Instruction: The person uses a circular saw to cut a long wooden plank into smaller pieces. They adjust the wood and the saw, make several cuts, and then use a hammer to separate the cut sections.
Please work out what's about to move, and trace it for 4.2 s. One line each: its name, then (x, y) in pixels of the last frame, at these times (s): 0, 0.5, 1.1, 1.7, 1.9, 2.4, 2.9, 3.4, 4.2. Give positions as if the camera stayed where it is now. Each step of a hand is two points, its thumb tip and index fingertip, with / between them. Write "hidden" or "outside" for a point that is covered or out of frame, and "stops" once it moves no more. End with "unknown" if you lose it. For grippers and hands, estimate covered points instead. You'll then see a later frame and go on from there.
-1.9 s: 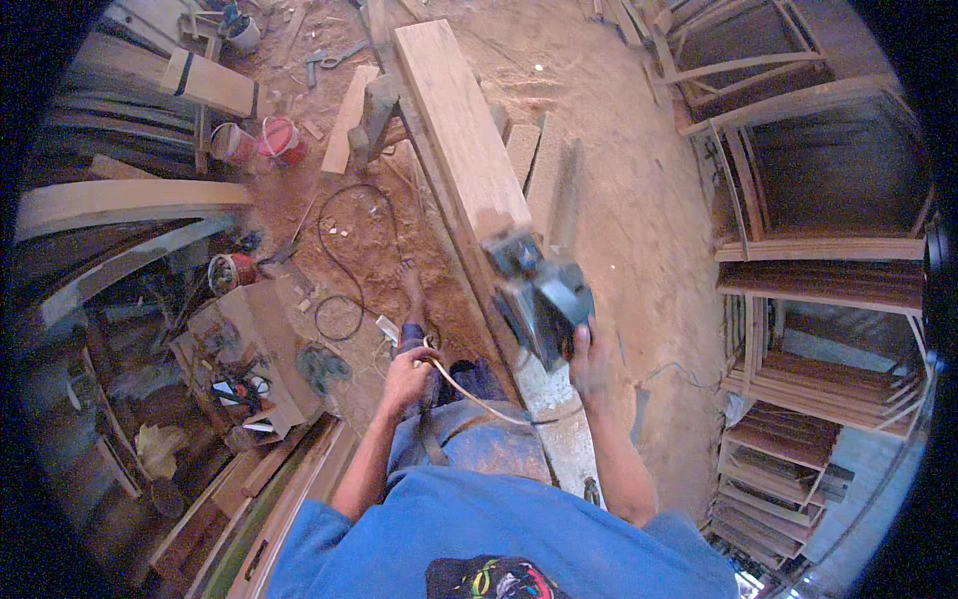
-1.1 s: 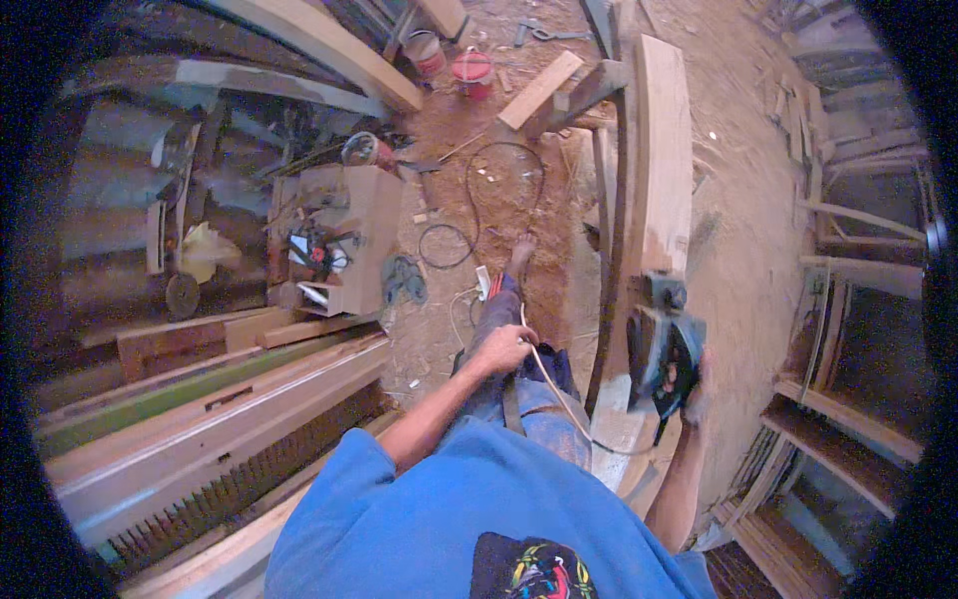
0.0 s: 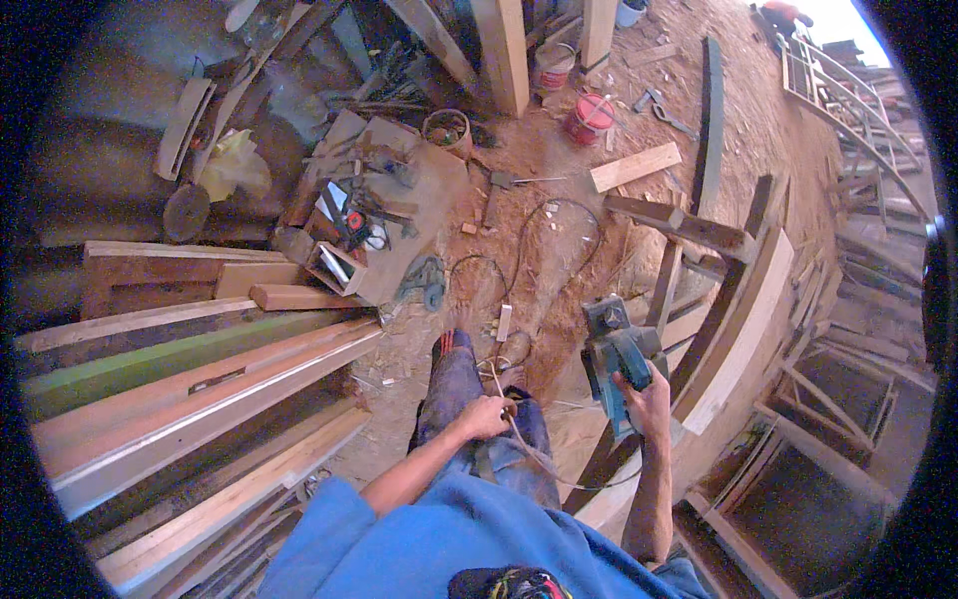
electric hand planer: (620, 359) (563, 256) (515, 236) (552, 224) (574, 227) (598, 239) (542, 228) (508, 217) (516, 214)
white power cord: (524, 446) (525, 432) (506, 420) (544, 394) (553, 389) (563, 381) (556, 383) (531, 243) (531, 243)
left hand: (507, 422)/(513, 410) (481, 394)/(483, 387) (481, 398)/(473, 395) (517, 357)/(509, 357) (524, 345)/(516, 343) (513, 334)/(512, 333) (499, 332)/(500, 331) (468, 260)/(458, 258) (418, 187)/(410, 189)
right hand: (615, 376)/(627, 363) (563, 258)/(571, 257) (506, 237)/(508, 235) (541, 228)/(547, 226) (563, 232)/(571, 231) (598, 244)/(600, 237) (542, 245)/(549, 238) (519, 230)/(519, 226) (527, 244)/(528, 244)

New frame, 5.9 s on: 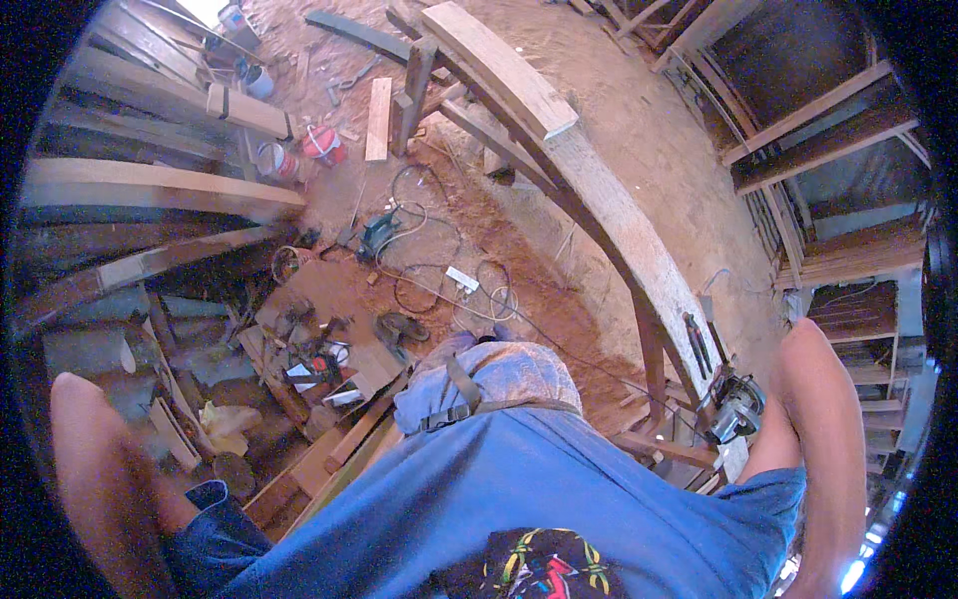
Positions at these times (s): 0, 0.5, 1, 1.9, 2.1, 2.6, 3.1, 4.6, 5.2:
short planed wooden plank: (504, 63) (504, 63) (504, 63) (504, 63) (497, 66) (510, 89) (500, 78) (476, 39) (476, 39)

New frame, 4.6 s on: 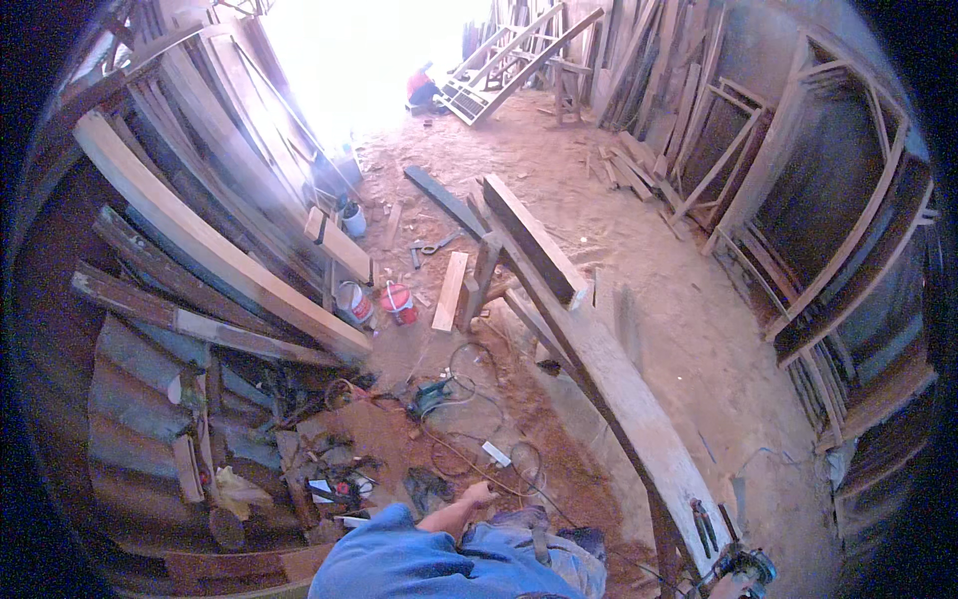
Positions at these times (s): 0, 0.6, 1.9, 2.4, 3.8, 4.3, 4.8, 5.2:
silver circular saw: (741, 571) (751, 565) (762, 557) (711, 439) (668, 412) (674, 410) (663, 407) (641, 423)
long dark pliers: (704, 527) (704, 527) (704, 527) hidden (699, 519) (710, 501) (694, 477) (694, 475)
left hand: (500, 496)/(491, 488) (576, 504)/(576, 493) (712, 537)/(713, 520) (697, 475)/(682, 437) (645, 372)/(644, 365) (645, 370)/(646, 361) (681, 439)/(678, 437) (658, 448)/(650, 443)
right hand: (719, 535)/(736, 531) (738, 567)/(765, 559) (768, 575)/(776, 559) (715, 469)/(723, 453) (694, 533)/(708, 523) (703, 500)/(702, 492) (700, 485)/(692, 465) (704, 481)/(689, 463)

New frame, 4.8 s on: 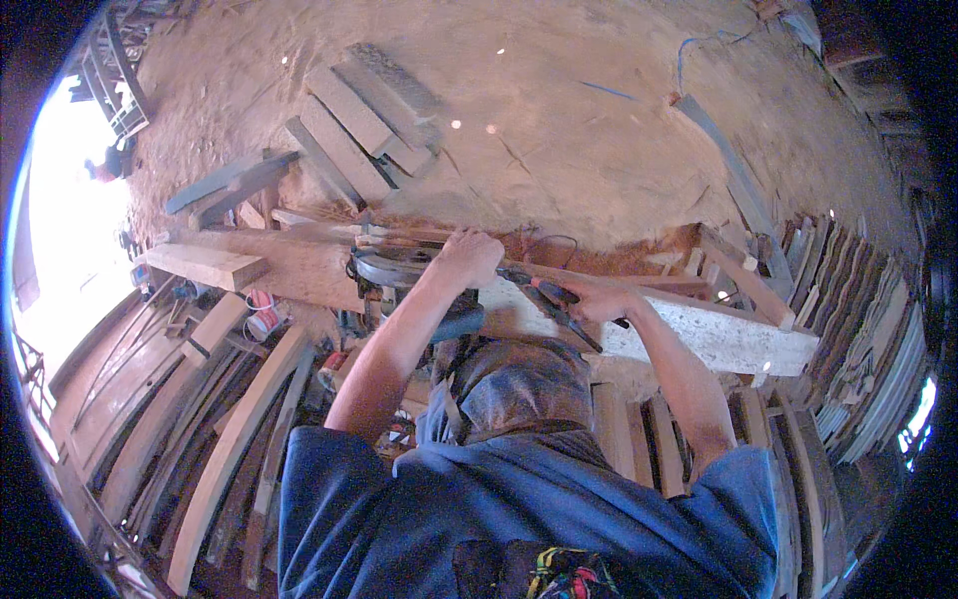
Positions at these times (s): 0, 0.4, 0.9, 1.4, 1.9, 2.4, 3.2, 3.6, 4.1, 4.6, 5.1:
silver circular saw: (416, 288) (424, 301) (423, 309) (403, 303) (404, 300) (397, 299) (401, 296) (401, 294) (402, 294) (403, 290) (408, 288)
long dark pliers: (551, 302) (550, 299) (549, 296) (547, 308) (565, 315) (565, 315) (565, 315) (544, 320) (552, 301) (552, 295) (561, 292)
left hand: (490, 272)/(493, 259) (486, 281)/(480, 267) (487, 285)/(478, 266) (468, 272)/(471, 255) (465, 277)/(464, 265) (457, 276)/(458, 263) (458, 277)/(457, 268) (473, 275)/(476, 250) (483, 269)/(491, 249) (483, 276)/(490, 253) (493, 271)/(492, 261)
right hand: (565, 313)/(540, 281) (565, 313)/(536, 279) (568, 306)/(537, 282) (558, 328)/(551, 311) (476, 288)/(495, 244) (481, 287)/(489, 247) (475, 271)/(477, 266) (572, 330)/(568, 303) (586, 334)/(576, 323) (587, 320)/(572, 309) (586, 317)/(578, 312)

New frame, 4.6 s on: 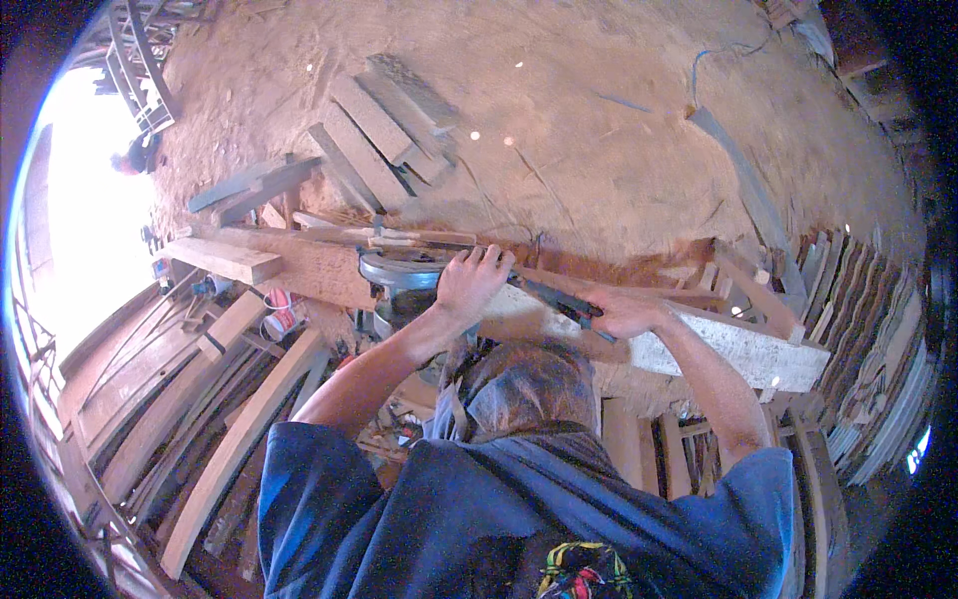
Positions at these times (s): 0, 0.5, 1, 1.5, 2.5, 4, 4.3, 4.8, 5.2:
silver circular saw: (415, 291) (419, 289) (415, 283) (421, 271) (450, 256) (474, 240) (468, 250) (460, 253) (459, 260)
long dark pliers: (558, 301) (567, 300) (565, 299) (658, 333) (684, 287) stops
left hand: (491, 279)/(498, 257) (501, 275)/(500, 265) (505, 276)/(503, 269) (516, 269)/(519, 261) outside (409, 252)/(411, 256) (398, 262)/(400, 260) (388, 264)/(390, 263) (384, 268)/(386, 266)
right hand: (590, 325)/(576, 314) (589, 321)/(581, 317) (592, 319)/(569, 303) (671, 365)/(667, 343) (450, 301)/(455, 282) (466, 297)/(470, 282) (459, 307)/(465, 295) (445, 314)/(456, 303) (445, 317)/(452, 304)

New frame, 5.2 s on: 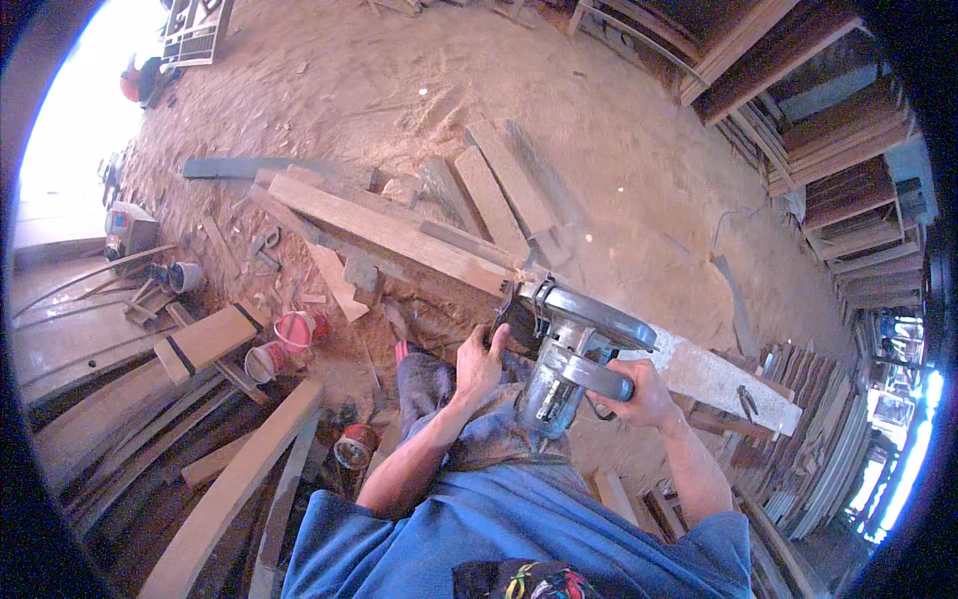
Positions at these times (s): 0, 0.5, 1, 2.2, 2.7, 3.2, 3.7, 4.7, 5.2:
silver circular saw: (578, 347) (574, 356) (573, 358) (566, 360) (562, 361) (554, 359) (545, 359) (512, 355) (511, 352)
left hand: (507, 327)/(489, 330) (503, 330)/(492, 335) (502, 330)/(490, 337) (498, 329)/(490, 341) (492, 333)/(481, 340) (491, 332)/(480, 340) (485, 333)/(475, 340) (467, 326)/(474, 337) (471, 326)/(472, 338)
right hand: (593, 395)/(602, 382) (603, 407)/(601, 386) (597, 407)/(602, 392) (591, 428)/(587, 386) (591, 422)/(587, 390) (586, 418)/(587, 392) (577, 425)/(576, 390) (566, 417)/(567, 392) (566, 415)/(568, 389)

